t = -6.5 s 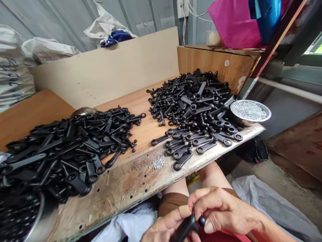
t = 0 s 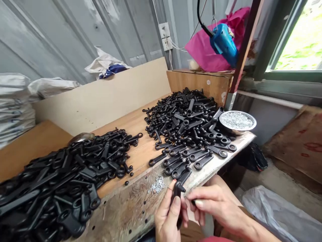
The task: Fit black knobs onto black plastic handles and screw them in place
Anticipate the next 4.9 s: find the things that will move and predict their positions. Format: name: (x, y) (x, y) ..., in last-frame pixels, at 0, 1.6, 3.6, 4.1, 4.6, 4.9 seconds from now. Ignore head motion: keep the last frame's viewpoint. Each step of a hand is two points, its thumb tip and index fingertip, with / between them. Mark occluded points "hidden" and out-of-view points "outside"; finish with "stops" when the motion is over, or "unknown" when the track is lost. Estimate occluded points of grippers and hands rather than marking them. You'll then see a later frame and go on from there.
black plastic handle: (177, 200) hidden (177, 192) (129, 213) (127, 213) (165, 155)
small black knob: (194, 202) (191, 192) (187, 190) hidden hidden hidden
right hand: (195, 204)/(187, 207) (192, 187)/(185, 193) (183, 190)/(184, 200) (134, 199)/(132, 198) (133, 221)/(121, 215) (167, 157)/(167, 153)

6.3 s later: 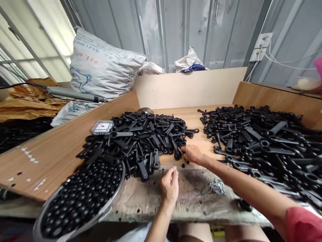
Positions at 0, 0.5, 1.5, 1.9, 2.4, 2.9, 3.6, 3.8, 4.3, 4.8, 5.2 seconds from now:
black plastic handle: hidden (195, 163) outside outside hidden hidden (195, 194) (211, 193) (251, 192) (269, 205) (247, 187)
small black knob: (188, 162) (188, 162) (188, 162) (188, 162) (188, 162) (188, 162) (210, 187) (228, 189) (266, 195) (272, 206) (252, 189)
left hand: (176, 169)/(177, 169) (175, 167)/(173, 165) (175, 166)/(171, 162) (175, 168)/(172, 165) outside/(261, 229) unknown
right hand: (181, 155)/(182, 154) (195, 165)/(190, 158) outside outside unknown

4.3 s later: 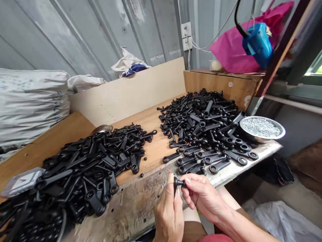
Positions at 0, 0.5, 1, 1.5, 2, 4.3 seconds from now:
black plastic handle: (175, 186) (182, 193) (173, 182) hidden hidden hidden
small black knob: (184, 184) (188, 191) (179, 180) hidden hidden hidden
black plastic handle: (150, 134) (150, 134) (150, 134) (150, 134) (150, 134) (163, 235)
small black knob: (145, 159) (145, 159) (145, 159) (145, 159) (145, 159) (196, 203)
left hand: (173, 193)/(170, 173) (177, 201)/(176, 183) (172, 190)/(168, 172) (140, 211)/(124, 198) (120, 212)/(119, 201) (160, 232)/(168, 210)
right hand: (185, 179)/(179, 183) (187, 185)/(187, 193) (176, 174)/(179, 182) (198, 122)/(196, 119) (147, 167)/(147, 165) (198, 204)/(190, 201)

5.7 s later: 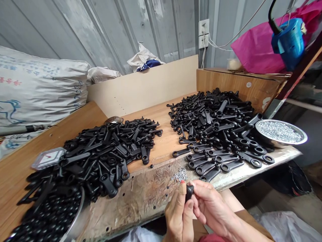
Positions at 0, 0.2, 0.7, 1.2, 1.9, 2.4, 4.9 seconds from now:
black plastic handle: (188, 195) (176, 197) hidden hidden (225, 194) (231, 187) hidden
small black knob: (193, 189) (191, 186) (215, 188) (235, 183) (232, 187) (233, 182) hidden
left hand: (184, 202)/(180, 185) (176, 195)/(171, 180) unknown
right hand: (190, 183)/(191, 196) (193, 180)/(187, 183) (216, 187)/(208, 189) (233, 181)/(223, 181) (230, 183)/(223, 190) (230, 174)/(232, 191) unknown

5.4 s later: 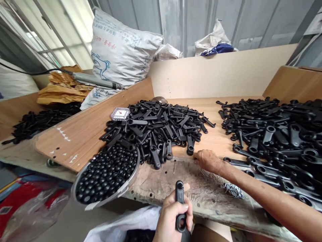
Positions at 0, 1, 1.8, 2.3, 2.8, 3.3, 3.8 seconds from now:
black plastic handle: (180, 206) (261, 218) (279, 230) (266, 220) (279, 223) (259, 211) (212, 201)
small black knob: (195, 158) (310, 233) outside (317, 229) (320, 228) (290, 216) hidden
left hand: (186, 205)/(189, 185) (263, 207)/(262, 213) (288, 228)/(263, 204) (279, 227)/(251, 198) (281, 225)/(267, 200) (260, 214)/(253, 193) (216, 204)/(213, 203)
right hand: (198, 161)/(196, 162) outside/(293, 230) outside/(305, 218) outside/(302, 221) outside/(305, 225) (293, 204)/(279, 216) (235, 172)/(216, 153)

